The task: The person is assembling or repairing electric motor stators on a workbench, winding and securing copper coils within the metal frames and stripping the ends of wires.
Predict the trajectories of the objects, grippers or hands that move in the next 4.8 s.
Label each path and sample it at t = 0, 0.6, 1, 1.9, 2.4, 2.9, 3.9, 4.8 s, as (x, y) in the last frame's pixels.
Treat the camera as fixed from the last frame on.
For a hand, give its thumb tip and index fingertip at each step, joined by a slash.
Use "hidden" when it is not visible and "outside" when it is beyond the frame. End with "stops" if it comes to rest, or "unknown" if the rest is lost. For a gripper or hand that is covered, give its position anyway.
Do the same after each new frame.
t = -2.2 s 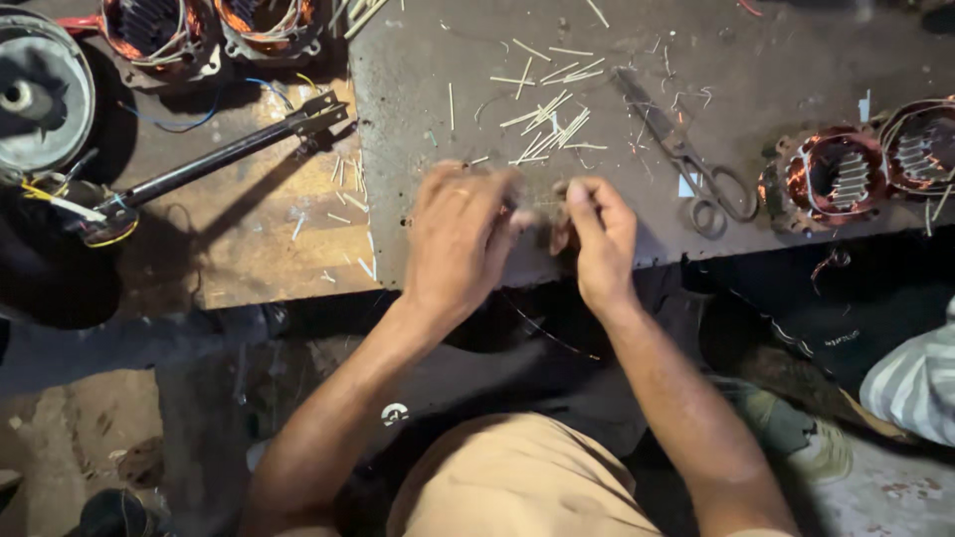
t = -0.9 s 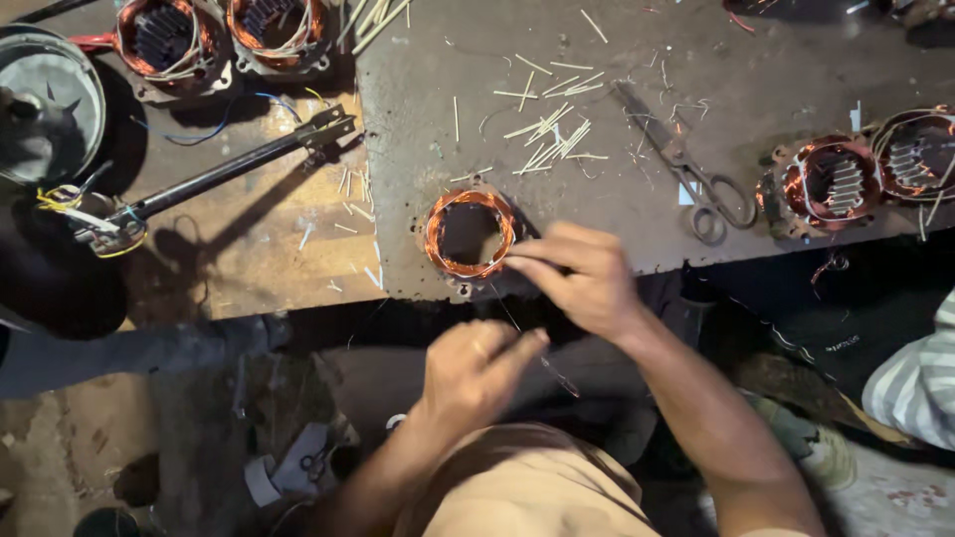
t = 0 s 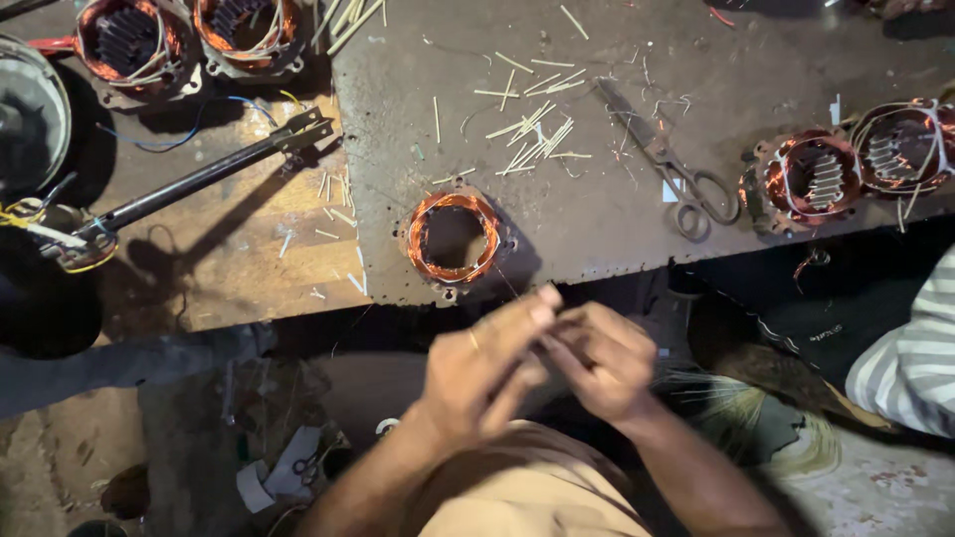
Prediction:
short cream insulation sleeve: hidden hidden hidden (569, 148) (611, 245) (621, 353) (599, 333) (531, 307)
small dark wire-stripping blade: hidden (577, 159) (589, 153) (618, 140) hidden hidden hidden hidden
left hand: (540, 359)/(548, 329) (531, 352)/(531, 344) (530, 360)/(527, 352) (541, 334)/(541, 321) (551, 342)/(551, 328) (555, 342)/(555, 328) (544, 331)/(536, 303) (553, 331)/(553, 307)
right hand: (546, 339)/(553, 322) (560, 151)/(561, 138) (525, 177)/(502, 156) (578, 136)/(573, 127) (643, 227)/(683, 192) (639, 349)/(686, 348) (612, 332)/(652, 321) (545, 317)/(586, 259)

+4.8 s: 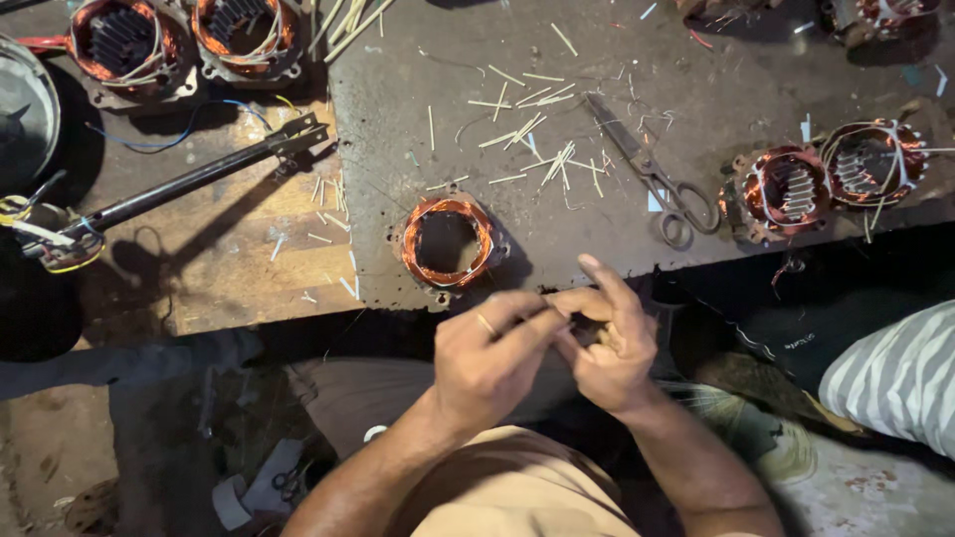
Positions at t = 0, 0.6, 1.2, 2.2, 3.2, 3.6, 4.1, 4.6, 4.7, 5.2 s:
short cream insulation sleeve: (528, 299) (500, 291) (491, 274) (490, 284) (447, 291) stops
short cream insulation sleeve: (507, 179) (507, 179) (507, 179) (507, 179) (507, 179) (507, 179) (534, 167) (623, 321) (625, 330) (630, 340)
small dark wire-stripping blade: hidden hidden hidden (576, 270) (551, 348) hidden hidden hidden hidden hidden
left hand: (554, 329)/(555, 305) (538, 371)/(543, 359) (502, 310)/(505, 298) (488, 323)/(489, 312) (487, 319)/(486, 305) (561, 463)/(568, 429) (497, 330)/(496, 314) (547, 322)/(543, 311) (548, 324)/(545, 313) (548, 331)/(547, 320)
right hand: (542, 318)/(584, 261) (530, 329)/(517, 332) (552, 357)/(544, 350) (545, 258)/(539, 246) (545, 345)/(537, 339) (543, 183)/(541, 167) (538, 190)/(531, 163) (619, 320)/(656, 292) (624, 333)/(663, 311) (625, 339)/(666, 320)

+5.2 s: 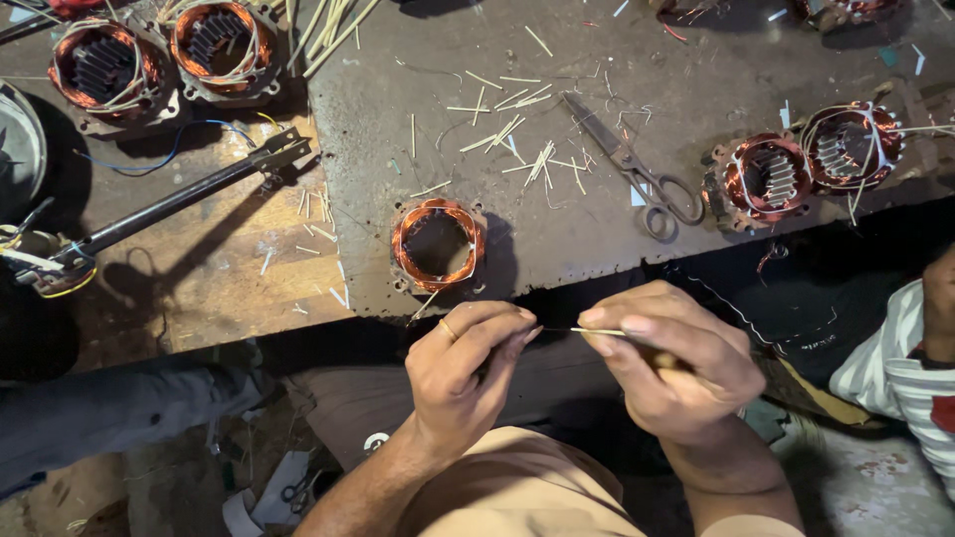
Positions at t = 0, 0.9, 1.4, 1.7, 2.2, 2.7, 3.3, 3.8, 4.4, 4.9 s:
short cream insulation sleeve: (598, 331) (475, 297) (444, 308) (443, 300) hidden hidden hidden hidden hidden hidden
small dark wire-stripping blade: hidden hidden hidden (576, 296) hidden hidden (559, 323) (642, 268) (544, 294) hidden
left hand: (527, 327)/(524, 316) (549, 424)/(554, 399) (429, 330)/(399, 300) (463, 320)/(457, 307) (480, 311)/(479, 296) (481, 297)/(491, 272) (470, 300)/(493, 258) (474, 298)/(482, 275) (473, 308)/(491, 277) (475, 308)/(492, 279)
right hand: (600, 331)/(634, 310) (487, 303)/(489, 289) (504, 276)/(504, 258) (534, 283)/(539, 268) (540, 264)/(530, 244) (580, 300)/(583, 296) (524, 310)/(527, 301) (605, 262)/(616, 255) (517, 300)/(520, 287) (512, 305)/(515, 293)

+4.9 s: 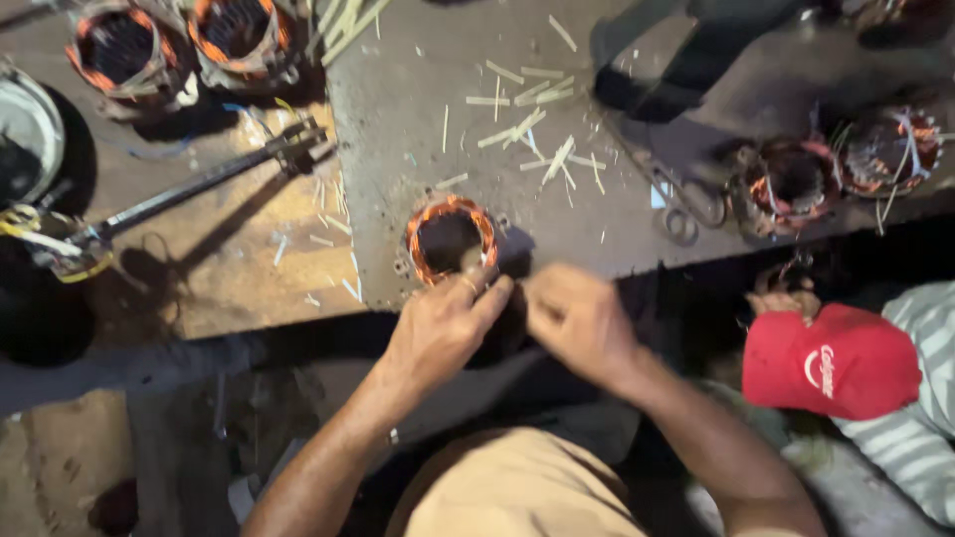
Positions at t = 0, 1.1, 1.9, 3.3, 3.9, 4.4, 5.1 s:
left hand: (485, 302)/(502, 274) (480, 309)/(500, 277) (483, 307)/(502, 282) (491, 300)/(506, 278) (495, 299)/(508, 281) (494, 302)/(504, 282) (540, 388)/(559, 363)
right hand: (522, 301)/(525, 289) (526, 304)/(530, 294) (525, 311)/(532, 304) (580, 290)/(588, 273) (527, 305)/(532, 297) (525, 307)/(527, 295) (581, 215)/(578, 185)

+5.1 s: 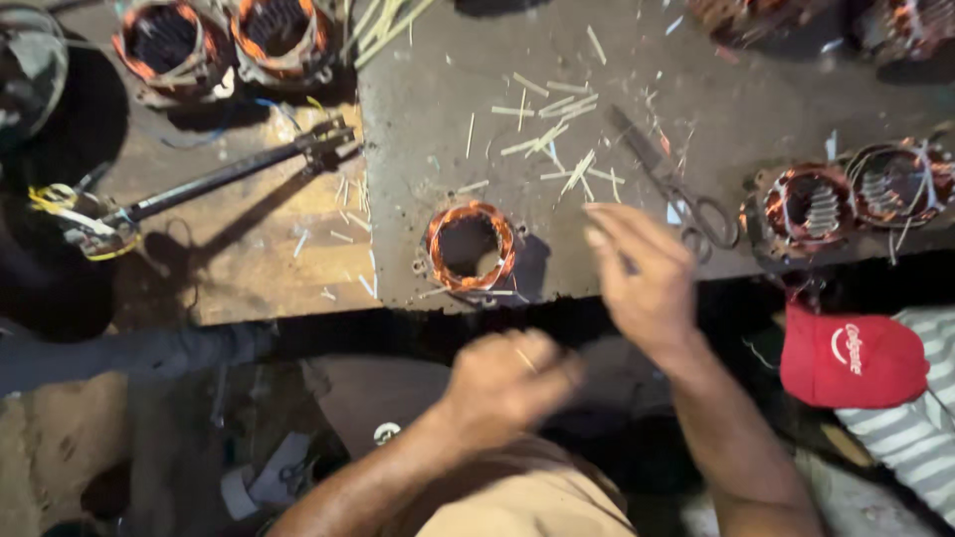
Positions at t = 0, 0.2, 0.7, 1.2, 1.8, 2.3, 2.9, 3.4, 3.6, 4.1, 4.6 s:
short cream insulation sleeve: hidden hidden hidden hidden hidden (647, 279) (616, 340) (631, 343) (617, 339) (546, 312) (485, 298)
left hand: (548, 396)/(569, 372) (511, 384)/(498, 354) (433, 318)/(426, 298) (494, 310)/(494, 297) (483, 356)/(478, 328) (545, 330)/(545, 315) (545, 332)/(548, 317) (548, 333)/(548, 315) (549, 331)/(549, 314) (525, 324)/(522, 298) (517, 404)/(509, 375)
right hand: (598, 227)/(596, 199) (540, 255)/(534, 214) (492, 303)/(496, 277) (616, 361)/(623, 349) (596, 193)/(605, 186) (657, 278)/(678, 248) (613, 338)/(653, 322) (625, 340)/(669, 325) (617, 338)/(656, 324) (555, 315)/(591, 274) (505, 303)/(504, 285)

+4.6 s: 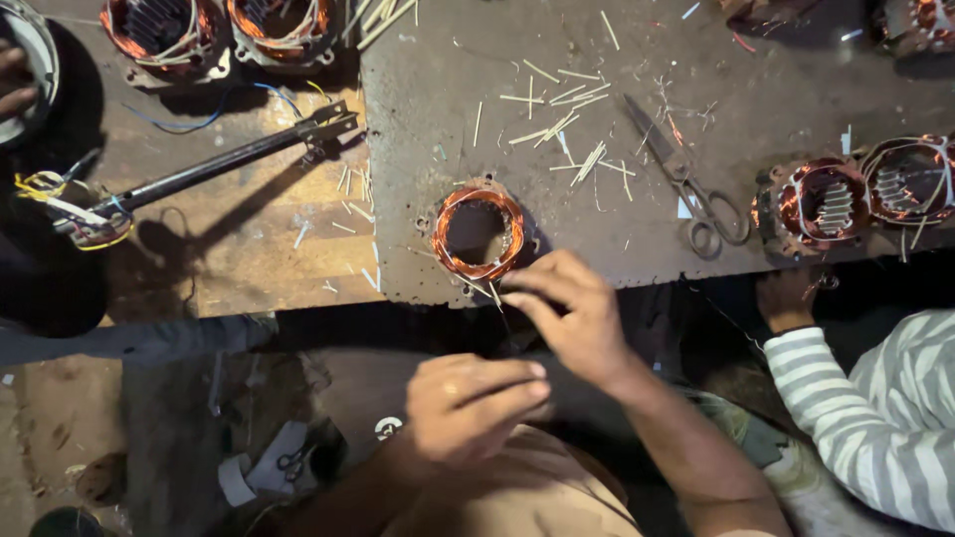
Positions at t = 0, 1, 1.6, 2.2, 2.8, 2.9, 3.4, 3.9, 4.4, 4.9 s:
left hand: (529, 405)/(523, 375) (524, 298)/(530, 277) (522, 280)/(542, 258) (518, 280)/(553, 240) (521, 278)/(538, 253) (522, 280)/(540, 255) (527, 289)/(546, 256) (523, 287)/(542, 258) (517, 291)/(537, 258) (514, 292)/(535, 258)
right hand: (516, 301)/(515, 283) (602, 279)/(598, 281) (629, 316)/(628, 314) (576, 294)/(580, 286) (642, 256)/(654, 246) (599, 268)/(606, 258) (568, 286)/(572, 277) (562, 291)/(567, 281) (562, 288)/(566, 279) (562, 295)/(567, 291)

